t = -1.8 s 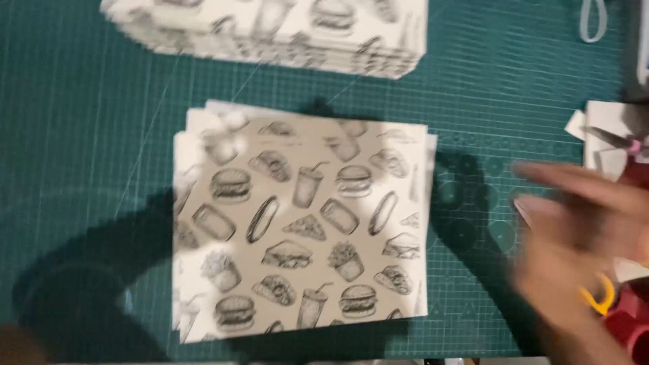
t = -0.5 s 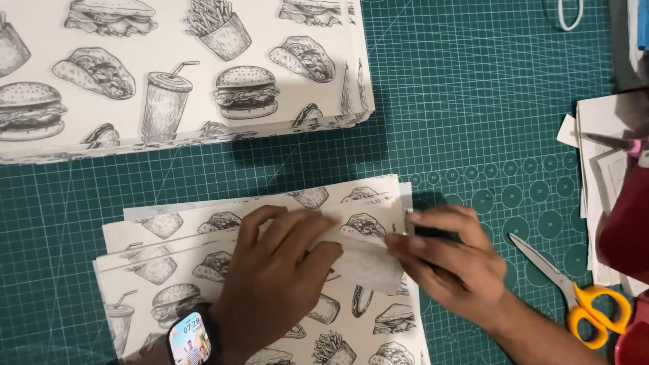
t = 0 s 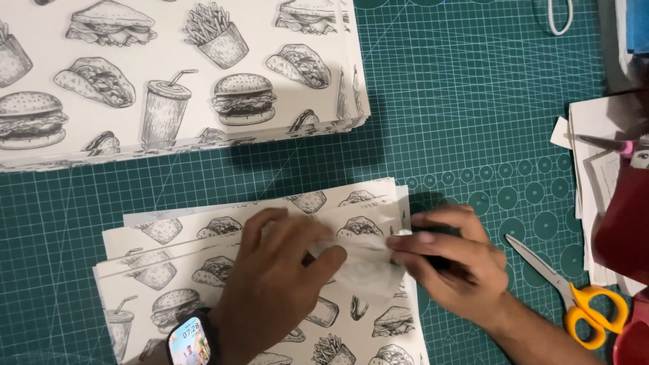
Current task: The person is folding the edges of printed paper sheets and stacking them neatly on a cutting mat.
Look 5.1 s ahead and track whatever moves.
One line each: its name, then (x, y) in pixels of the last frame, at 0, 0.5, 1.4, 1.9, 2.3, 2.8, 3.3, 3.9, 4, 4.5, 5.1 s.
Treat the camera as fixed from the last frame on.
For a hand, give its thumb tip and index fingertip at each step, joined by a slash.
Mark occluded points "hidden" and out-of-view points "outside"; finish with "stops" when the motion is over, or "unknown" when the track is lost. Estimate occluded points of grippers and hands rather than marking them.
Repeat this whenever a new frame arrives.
bunch of food-print paper sheets: (264, 312) (266, 310) (267, 308) (272, 303) (277, 302) (287, 298) (283, 303) (271, 312) (269, 314) (264, 316) (258, 318)
left hand: (346, 257)/(339, 253) (332, 247)/(338, 259) (336, 250)/(342, 257) (329, 245)/(340, 261) (327, 248)/(341, 261) (324, 259)/(341, 257) (330, 254)/(338, 258) (326, 245)/(338, 256) (324, 245)/(338, 260) (332, 247)/(338, 258) (327, 246)/(331, 261)
right hand: (406, 249)/(420, 232) (406, 241)/(426, 215) (396, 238)/(413, 211) (385, 238)/(409, 204) (383, 238)/(410, 205) (381, 238)/(408, 211) (392, 241)/(417, 218) (392, 237)/(411, 202) (387, 237)/(406, 206) (387, 242)/(401, 217) (406, 251)/(427, 231)

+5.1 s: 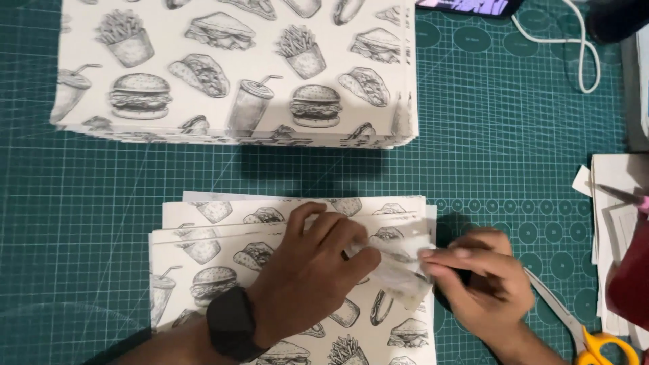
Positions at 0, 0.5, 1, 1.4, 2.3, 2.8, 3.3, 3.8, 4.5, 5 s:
bunch of food-print paper sheets: (292, 304) (294, 302) (311, 289) (309, 293) (306, 291) (306, 283) (300, 297) (296, 298) stops
left hand: (362, 248)/(364, 262) (364, 254)/(370, 260) (343, 259)/(363, 258) (353, 261)/(365, 263) (356, 261)/(367, 259) (353, 261)/(362, 260) (356, 253)/(371, 257) (363, 255)/(375, 249) (360, 255)/(370, 262) (362, 256)/(371, 259)
right hand: (432, 265)/(457, 247) (430, 261)/(447, 244) (436, 258)/(445, 244) (428, 262)/(443, 254) (424, 261)/(442, 250) (430, 261)/(442, 251) (432, 261)/(447, 248) (426, 255)/(442, 231) (413, 255)/(428, 232) (419, 261)/(430, 244)

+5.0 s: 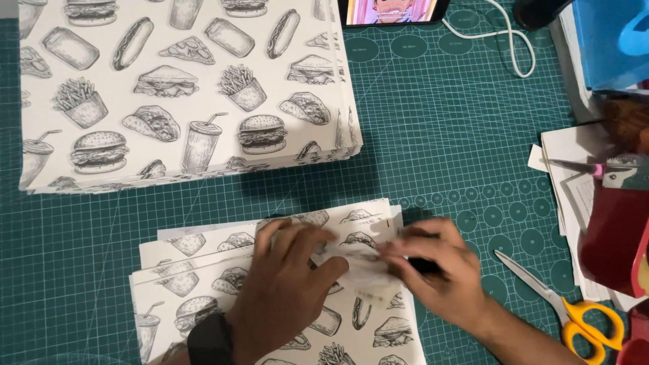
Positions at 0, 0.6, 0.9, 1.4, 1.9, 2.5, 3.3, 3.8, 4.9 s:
bunch of food-print paper sheets: (274, 316) (276, 316) (279, 313) (299, 306) (301, 308) (279, 319) (273, 317) stops
left hand: (334, 263)/(342, 265) (341, 266)/(345, 258) (337, 263)/(344, 266) (328, 273)/(334, 272) (324, 274)/(336, 265) (331, 261)/(341, 267) (332, 264)/(340, 266) (332, 266)/(340, 266) (334, 269)/(341, 267)
right hand: (391, 259)/(396, 242) (383, 255)/(391, 220) (397, 256)/(403, 239) (388, 253)/(408, 229) (384, 252)/(409, 218) (380, 252)/(396, 215) (387, 253)/(400, 215) (387, 250)/(399, 219) (381, 253)/(392, 227)

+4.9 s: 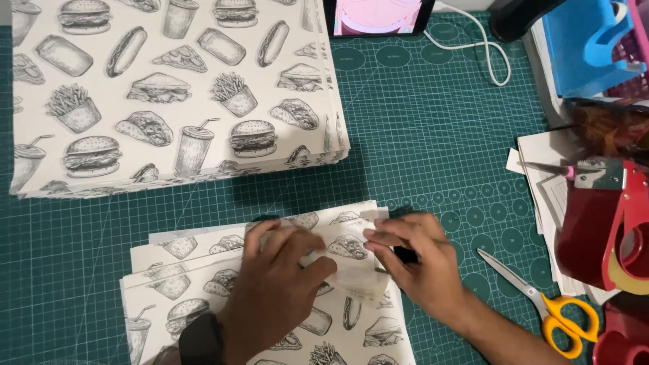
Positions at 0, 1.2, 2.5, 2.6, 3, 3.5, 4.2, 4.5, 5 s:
right hand: (369, 253)/(379, 227) (385, 258)/(390, 243) (368, 251)/(375, 224) (369, 250)/(376, 228) (375, 248)/(382, 223) (385, 252)/(392, 233) (371, 252)/(380, 223) (387, 255)/(389, 240) (382, 255)/(388, 235)

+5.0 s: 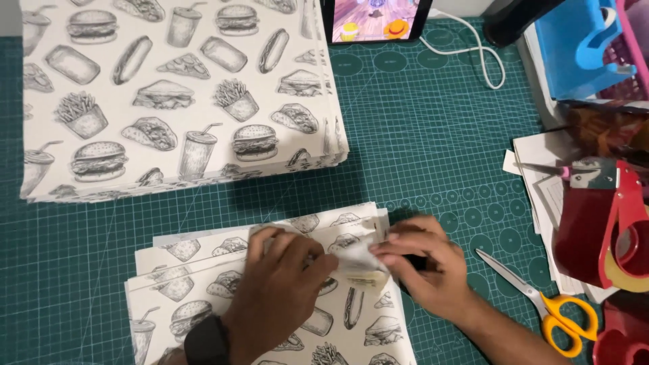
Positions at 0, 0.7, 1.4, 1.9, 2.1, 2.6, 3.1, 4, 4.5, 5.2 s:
bunch of food-print paper sheets: (267, 318) (266, 316) (265, 317) (263, 318) (264, 318) (267, 316) (258, 338) outside (24, 357) (26, 308)
left hand: (327, 264)/(333, 262) (319, 264)/(333, 262) (325, 270)/(333, 267) (319, 264)/(327, 274) (326, 267)/(329, 270) (327, 274)/(335, 254) (314, 330)/(336, 327) outside outside (305, 271)/(305, 266)
right hand: (383, 256)/(388, 235) (372, 252)/(377, 221) (368, 255)/(371, 230) (370, 254)/(372, 226) (369, 258)/(372, 234) (368, 301)/(391, 276) (418, 270)/(403, 245) (366, 284)/(359, 262) stops

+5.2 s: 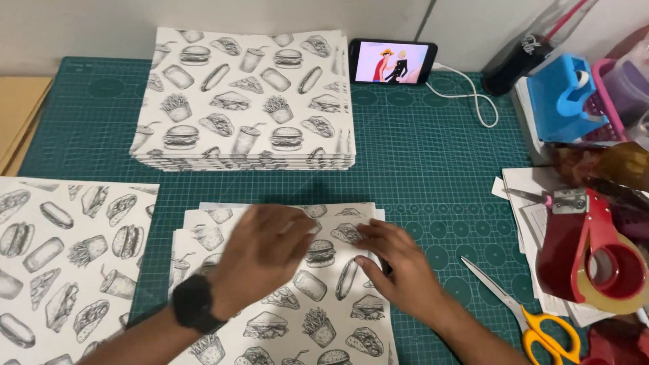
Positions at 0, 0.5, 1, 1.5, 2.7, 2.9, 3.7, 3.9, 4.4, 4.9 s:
stack of food-print paper sheets: (284, 299) (284, 299) (284, 299) (272, 288) (272, 288) (273, 288) (273, 288) (273, 289) (272, 295) (272, 297)
left hand: (309, 233)/(309, 228) (330, 230)/(332, 217) (335, 232)/(334, 215) (336, 238)/(334, 227) (332, 241)/(336, 240) (333, 240)/(337, 236) (335, 242)/(334, 240) (336, 240)/(335, 239) (335, 240)/(333, 237) (331, 237)/(336, 235)
right hand: (357, 263)/(353, 245) (356, 262)/(354, 244) (361, 241)/(363, 223) (365, 249)/(371, 237) (367, 240)/(371, 220) (368, 245)/(370, 226) (372, 235)/(380, 214) (370, 237)/(384, 213) (370, 236)/(386, 213) (367, 237)/(376, 214)

